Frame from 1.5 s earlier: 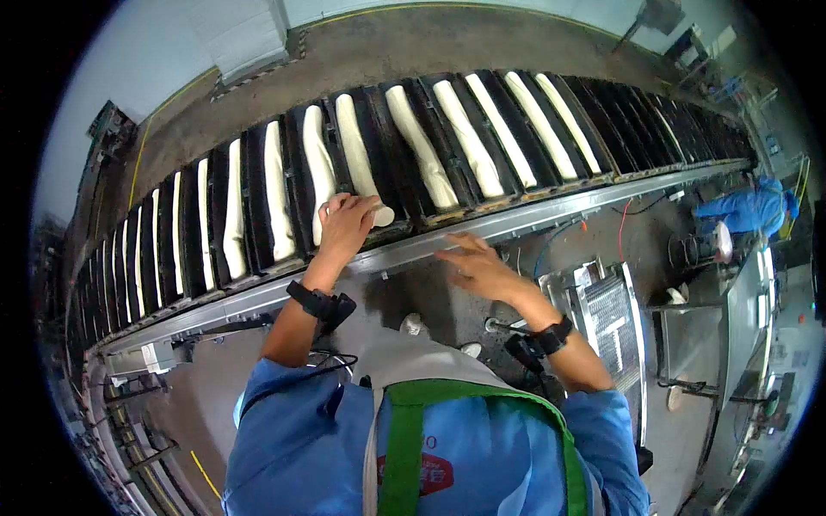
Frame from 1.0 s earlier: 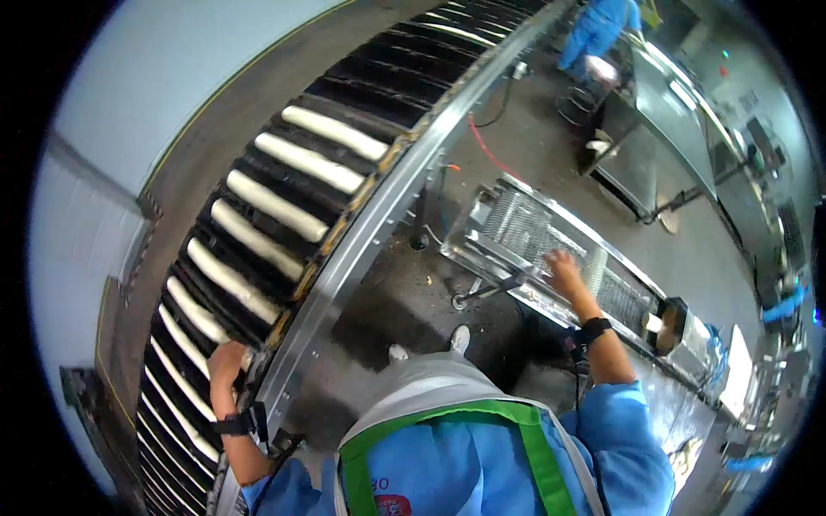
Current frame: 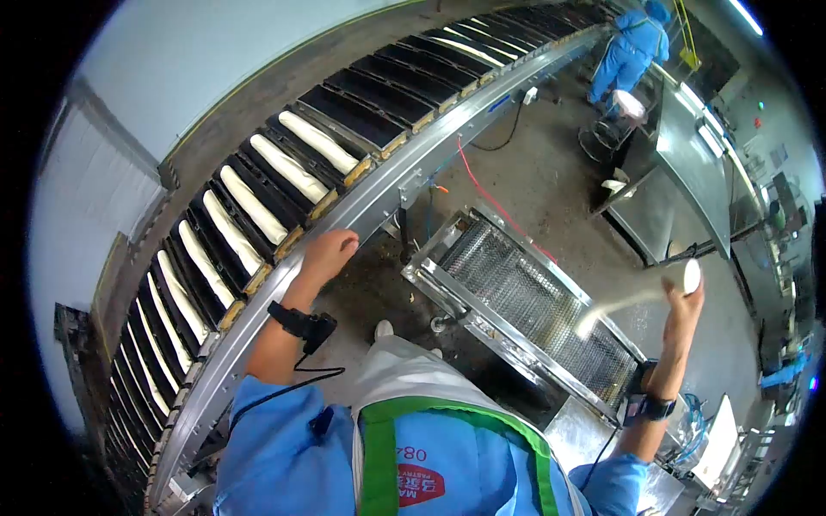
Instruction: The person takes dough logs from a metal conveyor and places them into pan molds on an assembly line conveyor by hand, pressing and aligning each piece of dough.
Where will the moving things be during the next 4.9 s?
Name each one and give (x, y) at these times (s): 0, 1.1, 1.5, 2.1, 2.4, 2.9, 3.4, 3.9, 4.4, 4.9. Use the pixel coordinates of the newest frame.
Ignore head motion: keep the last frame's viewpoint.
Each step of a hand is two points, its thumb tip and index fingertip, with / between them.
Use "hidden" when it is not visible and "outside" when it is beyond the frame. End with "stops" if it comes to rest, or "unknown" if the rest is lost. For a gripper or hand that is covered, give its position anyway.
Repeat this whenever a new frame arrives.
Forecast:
white dough log: (635, 297) (339, 128) stops
white dough log: hidden hidden (614, 387) (579, 190) (404, 63) (366, 109) stops
white dough log: hidden hidden hidden hidden hidden hidden hidden hidden (557, 123) (389, 91)
left hand: (355, 245)/(353, 240) (335, 160)/(329, 150) (337, 177)/(331, 173) (338, 172)/(330, 164) (337, 174)/(331, 162) (341, 174)/(335, 165) stops
right hand: (670, 281)/(683, 262) (591, 384)/(604, 368) (600, 386)/(607, 372) (660, 172)/(664, 162) (450, 46)/(455, 45) (547, 260)/(553, 254) (612, 379)/(622, 370) (626, 372)/(631, 367) (635, 95)/(635, 84) (495, 143)/(496, 138)

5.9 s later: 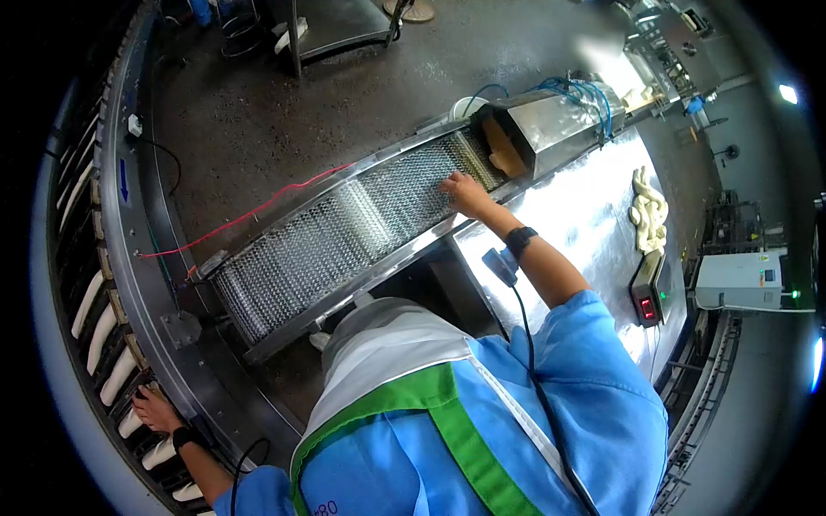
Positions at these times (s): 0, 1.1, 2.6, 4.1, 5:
white dough log: hidden (470, 163) (397, 207) (314, 157) (88, 209)
left hand: (141, 386)/(132, 396) (143, 388)/(135, 395) (332, 267)/(325, 258) (305, 208)/(288, 192) unknown
right hand: (450, 202)/(442, 191) (455, 183)/(455, 161) (341, 269)/(342, 245) (330, 192)/(320, 179) (142, 153)/(138, 139)

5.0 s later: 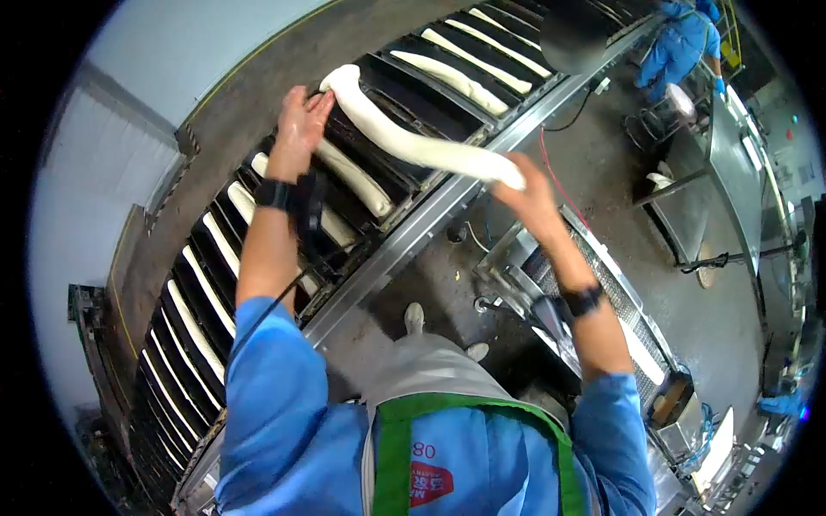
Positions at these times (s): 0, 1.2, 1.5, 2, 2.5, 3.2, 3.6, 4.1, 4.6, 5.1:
white dough log: (410, 144) (381, 113) (384, 116) (424, 74) (424, 74) (424, 74) (424, 74) hidden hidden hidden
white dough log: (641, 352) (585, 60) (458, 67) stops
white dough log: hidden hidden hidden hidden (685, 211) (671, 48) (551, 26) stops
white dough log: hidden hidden hidden hidden hidden hidden hidden (721, 195) (716, 99) (588, 22)
black multi-slot baking pan: hidden hidden hidden hidden (568, 16) (568, 16) (568, 16) (582, 25) (580, 31) (563, 32)
left hand: (304, 90)/(309, 88) (339, 94)/(330, 94) (334, 78)/(335, 89) (342, 84)/(338, 86) (306, 87)/(299, 90) (548, 56)/(544, 46) (566, 43)/(552, 31) (574, 57)/(565, 55) (576, 66)/(568, 62) (566, 75)/(559, 68)
right hand: (497, 186)/(502, 161) (624, 68)/(625, 55) (467, 103)/(454, 98) (560, 111)/(546, 100) (663, 205)/(665, 192) (696, 54)/(696, 54) (604, 54)/(598, 48) (704, 205)/(706, 194) (723, 119)/(724, 115) (603, 33)/(600, 31)

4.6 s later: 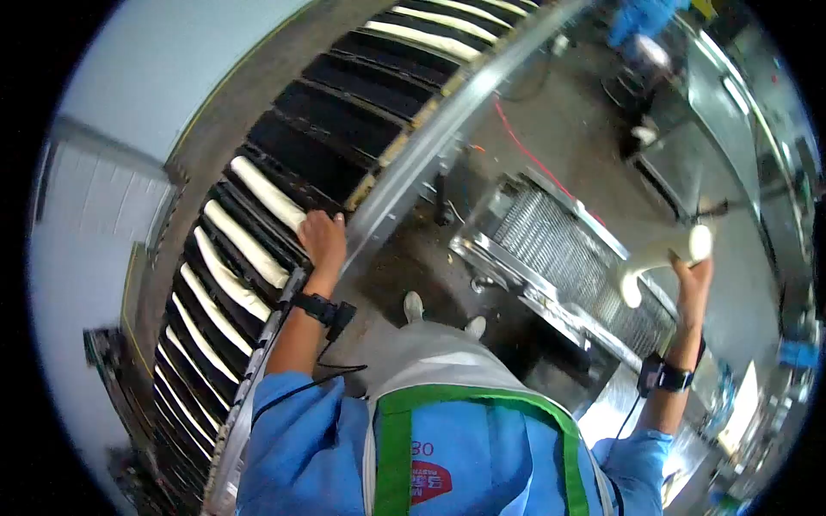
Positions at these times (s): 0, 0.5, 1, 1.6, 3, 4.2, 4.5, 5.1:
white dough log: (656, 255) (327, 120) (291, 175) stops
white dough log: hidden hidden hidden (661, 305) (276, 209) (286, 220) (291, 221) (255, 191)
white dough log: hidden hidden hidden hidden hidden (650, 308) (648, 273) (328, 122)
black multi-slot baking pan: (336, 129) (314, 144) (335, 127) (377, 81) (307, 173) stops
left hand: (338, 216)/(323, 217) (334, 232)/(318, 230) (349, 210)/(335, 210) (367, 155)/(347, 160) (285, 209)/(280, 195) (252, 187)/(252, 184) (256, 179)/(257, 177) (245, 171)/(232, 171)
right hand: (674, 253)/(683, 233) (363, 124)/(373, 104) (428, 163)/(426, 155) (629, 281)/(634, 266) (392, 219)/(379, 206) (644, 298)/(648, 292) (686, 259)/(688, 254) (358, 144)/(351, 137)

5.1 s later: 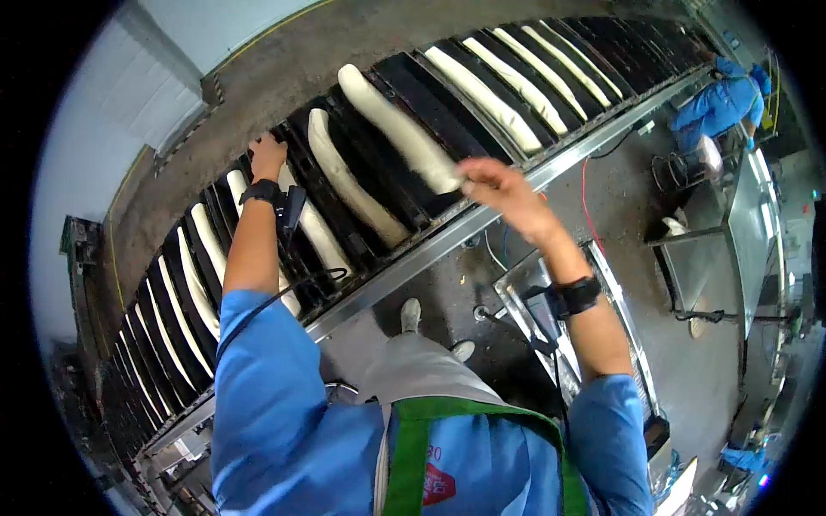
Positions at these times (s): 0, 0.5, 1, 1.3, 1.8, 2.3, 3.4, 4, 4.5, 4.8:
white dough log: (348, 183) (360, 196) (361, 178) (361, 178) (361, 178) (361, 178) (361, 178) (361, 178) (361, 178) hidden
white dough log: (398, 129) (390, 146) (390, 146) (391, 152) (388, 145) (394, 148) (400, 144) stops
white dough log: hidden hidden hidden (642, 428) (642, 428) (682, 375) (446, 123) (434, 114) stops
white dough log: hidden hidden hidden hidden hidden hidden (640, 425) (640, 425) (652, 430) (661, 436)
left hand: (278, 144)/(263, 137) (328, 131)/(318, 116) (362, 114)/(357, 109) (403, 148)/(393, 140) (418, 179)/(429, 175) (425, 209)/(411, 195) (457, 140)/(469, 136) (498, 178)/(502, 169) (492, 170)/(490, 159) (483, 148)/(480, 129)
right hand: (471, 189)/(463, 175) (606, 328)/(610, 317) (617, 422)/(634, 414) (616, 419)/(631, 406) (621, 400)/(633, 389) (735, 368)/(732, 357) (581, 315)/(583, 308) (593, 400)/(601, 397) (613, 394)/(626, 382) (634, 395)/(647, 389)

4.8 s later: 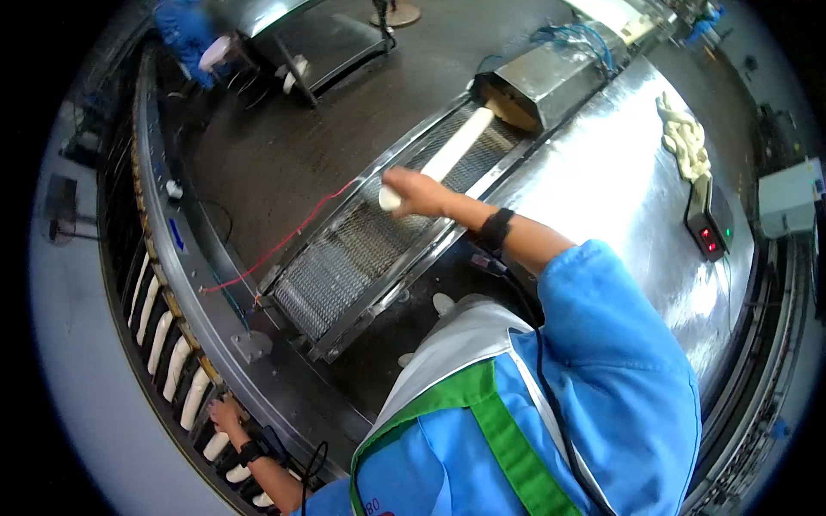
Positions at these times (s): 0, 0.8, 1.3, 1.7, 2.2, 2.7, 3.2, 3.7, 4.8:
white dough log: (445, 155) (623, 223) (630, 233) (631, 221) (617, 195) (611, 178) (612, 187) (621, 198) (115, 320)
white dough log: hidden (498, 131) (498, 131) (485, 132) (531, 158) (582, 201) (587, 206) (598, 216) (146, 302)
white dough log: hidden hidden hidden hidden hidden hidden (502, 114) (488, 109) (149, 392)
left hand: (223, 398)/(212, 400) (418, 224)/(411, 204) (437, 226)/(437, 191) (464, 183)/(462, 149) (559, 207)/(545, 188) (563, 208)/(556, 180) (555, 201)/(557, 178) (483, 125)/(479, 114) (158, 388)/(160, 373)
right hand: (395, 209)/(386, 185) (628, 279)/(643, 276) (624, 300)/(636, 296) (629, 287)/(638, 281) (634, 260)/(643, 254) (612, 252)/(620, 227) (620, 264)/(630, 238) (631, 273)/(638, 247) (150, 296)/(154, 282)

